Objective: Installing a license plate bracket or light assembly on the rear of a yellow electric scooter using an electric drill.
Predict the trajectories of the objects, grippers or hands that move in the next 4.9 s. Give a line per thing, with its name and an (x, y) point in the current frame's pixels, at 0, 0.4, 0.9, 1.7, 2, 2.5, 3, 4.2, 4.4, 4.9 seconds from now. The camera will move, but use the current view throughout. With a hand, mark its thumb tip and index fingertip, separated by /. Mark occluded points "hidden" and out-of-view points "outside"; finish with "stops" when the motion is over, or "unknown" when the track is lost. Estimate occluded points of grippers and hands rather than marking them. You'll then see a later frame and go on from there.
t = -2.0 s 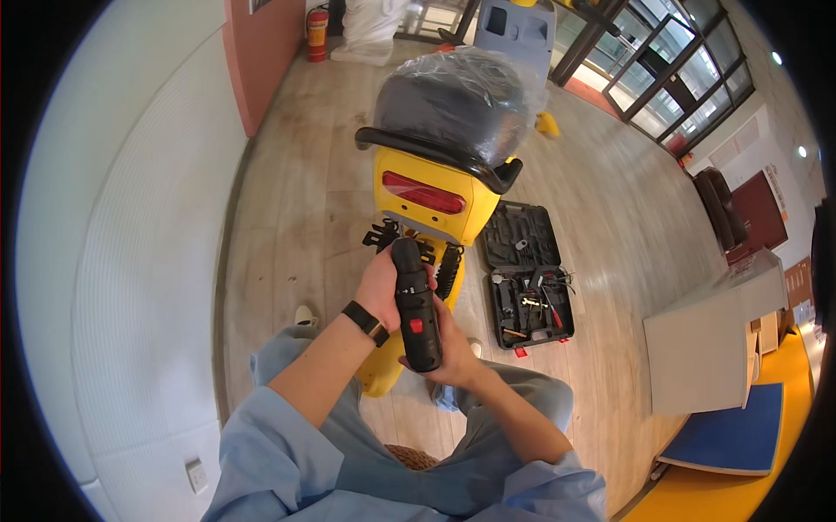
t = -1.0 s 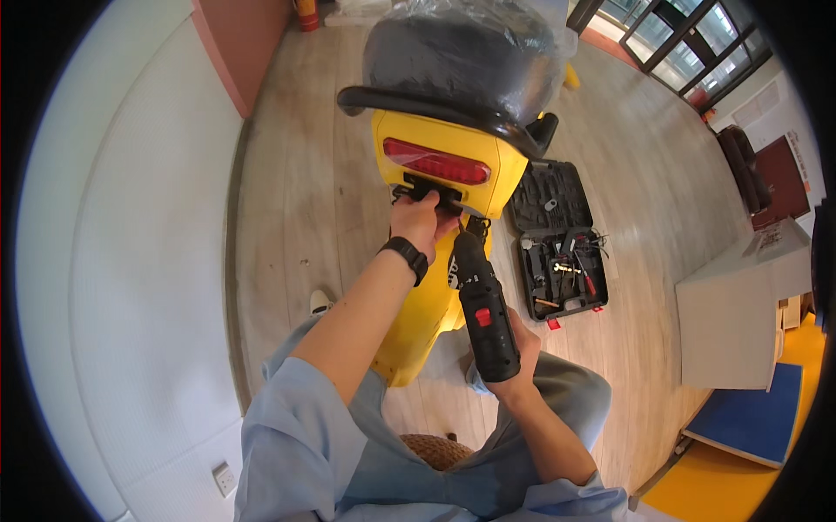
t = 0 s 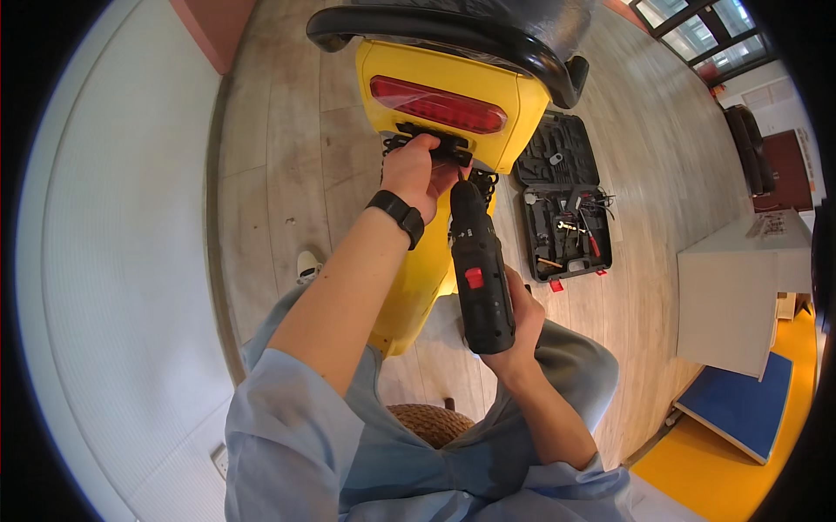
black cordless drill: (478, 268) (467, 270) (473, 259) (477, 262) (543, 286) (523, 262) (539, 257) (542, 250) (552, 246) (525, 254)
black license plate bracket: (432, 144) (428, 139) (429, 139) (416, 146) (434, 188) (452, 216) (467, 217) (496, 218) (485, 220) (468, 232)
left hand: (435, 143)/(443, 139) (433, 142)/(440, 139) (445, 137)/(454, 135) (433, 152)/(430, 148) (452, 199)/(448, 182) (480, 244)/(470, 218) (491, 250)/(480, 218) (510, 240)/(509, 228) (497, 247)/(500, 219) (500, 260)/(495, 232)
right hand: (470, 301)/(492, 264) (465, 302)/(484, 265) (471, 290)/(488, 256) (461, 294)/(479, 264) (484, 290)/(505, 278) (471, 280)/(503, 255) (483, 278)/(513, 253) (492, 273)/(507, 256) (492, 270)/(511, 254) (504, 277)/(532, 245)

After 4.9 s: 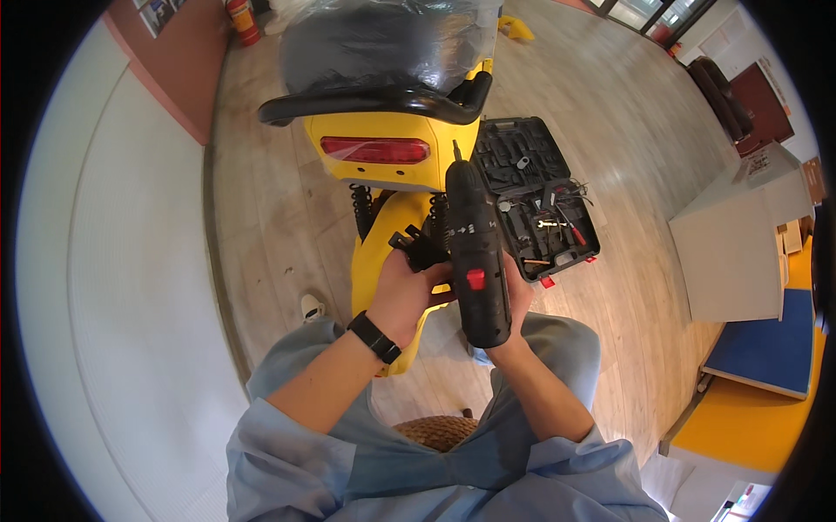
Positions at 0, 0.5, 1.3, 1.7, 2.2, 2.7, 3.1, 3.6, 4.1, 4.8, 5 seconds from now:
black cordless drill: (477, 256) (459, 277) (431, 272) (427, 267) (417, 268) (417, 268) (415, 267) (416, 266) (414, 259) (427, 276) (434, 279)
black license plate bracket: (421, 248) (380, 195) (377, 187) (377, 181) (379, 180) (378, 178) (382, 178) stops
left hand: (451, 265)/(446, 243) (404, 195)/(401, 188) (395, 184)/(375, 179) (396, 182)/(376, 177) (395, 182)/(391, 173) (392, 178)/(394, 172) (387, 175)/(389, 169) (381, 170)/(387, 167) (383, 175)/(385, 172) (388, 173)/(394, 169) (390, 174)/(393, 170)
right hand: (463, 279)/(481, 247) (457, 290)/(476, 255) (437, 292)/(450, 259) (435, 292)/(447, 256) (426, 293)/(441, 257) (424, 295)/(440, 258) (424, 293)/(440, 257) (425, 294)/(441, 266) (419, 289)/(439, 256) (430, 300)/(446, 266) (437, 303)/(453, 268)

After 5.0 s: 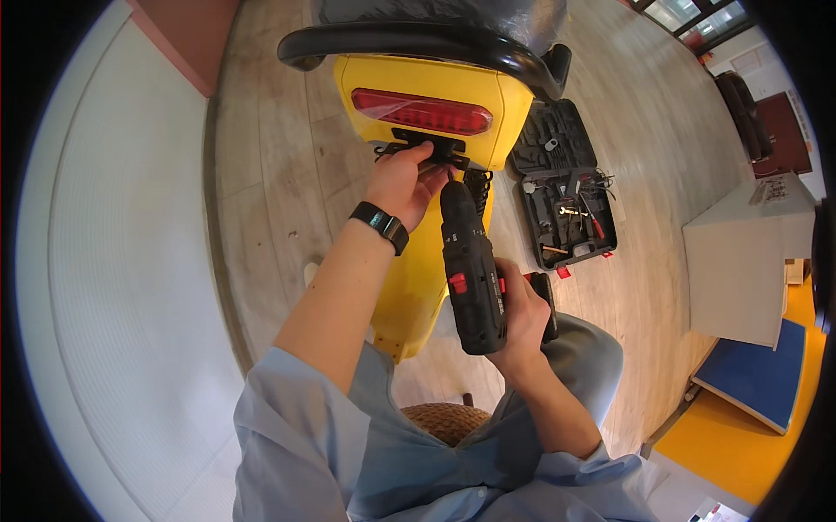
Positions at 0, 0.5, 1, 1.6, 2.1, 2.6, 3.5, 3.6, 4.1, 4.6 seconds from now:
black cordless drill: (472, 270) (479, 270) (491, 271) (475, 278) (458, 274) (443, 266) (437, 262) stops
black license plate bracket: (426, 146) (418, 153) (417, 162) (406, 156) (406, 159) (414, 155) (414, 152) stops
left hand: (429, 142)/(431, 138) (433, 152)/(431, 148) (438, 165)/(432, 162) (420, 153)/(406, 146) (424, 165)/(423, 160) (431, 155)/(435, 154) (429, 153)/(432, 152) (432, 152)/(434, 152) (426, 151)/(429, 149) (427, 150)/(428, 147)
right hand: (472, 297)/(494, 260) (480, 292)/(497, 261) (476, 291)/(496, 262) (466, 304)/(482, 268) (455, 302)/(480, 264) (439, 302)/(470, 263) (433, 298)/(467, 258) stops

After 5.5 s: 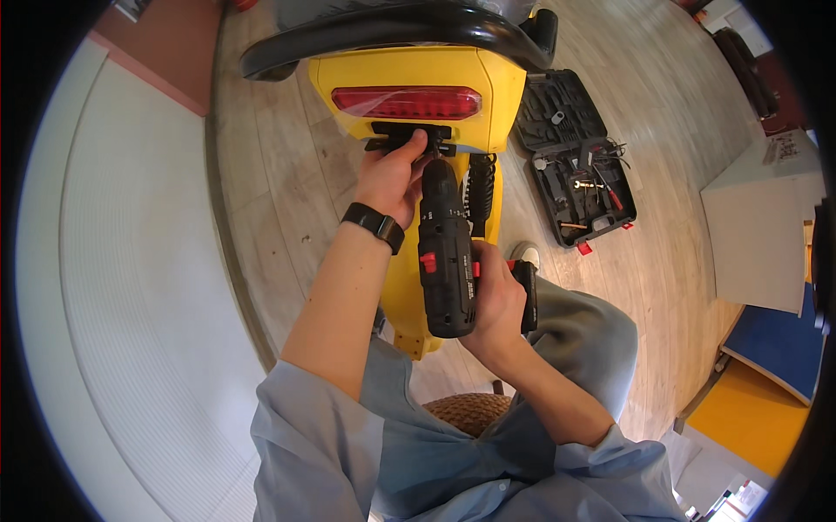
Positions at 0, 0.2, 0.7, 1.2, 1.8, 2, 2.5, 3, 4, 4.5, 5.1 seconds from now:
left hand: (419, 130)/(423, 130) (419, 130)/(423, 130) (425, 134)/(420, 127) (423, 133)/(418, 127) (429, 131)/(425, 126) (428, 129)/(427, 128) (424, 131)/(423, 124) (425, 130)/(424, 125) (421, 149)/(415, 142) stops

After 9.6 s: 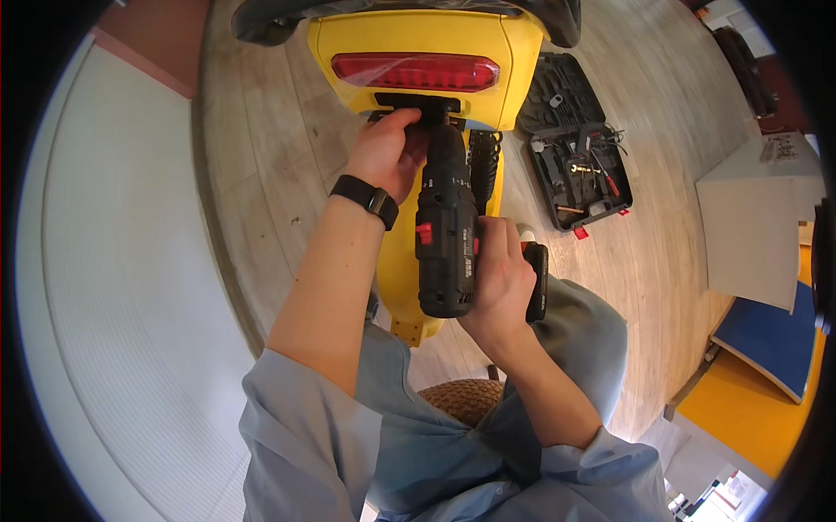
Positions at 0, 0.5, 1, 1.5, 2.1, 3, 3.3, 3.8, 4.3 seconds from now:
black cordless drill: (447, 223) (444, 221) (442, 218) (442, 218) (587, 230) (602, 224) (595, 221) (544, 220) (497, 227)
black license plate bracket: (418, 106) (414, 105) (418, 103) (417, 104) (418, 107) (435, 86) (447, 90) (440, 92) (436, 100)
left hand: (413, 108)/(418, 105) (414, 110)/(418, 108) (417, 107)/(417, 105) (417, 108)/(418, 104) (412, 109)/(419, 105) (406, 92)/(438, 97) (415, 95)/(448, 101) (408, 93)/(438, 104) (406, 100)/(435, 109)
right hand: (453, 264)/(480, 223) (448, 257)/(480, 218) (440, 260)/(474, 217) (442, 257)/(476, 215) (544, 283)/(548, 232) (578, 300)/(577, 240) (567, 295)/(567, 234) (512, 269)/(523, 234) (471, 257)/(520, 204)

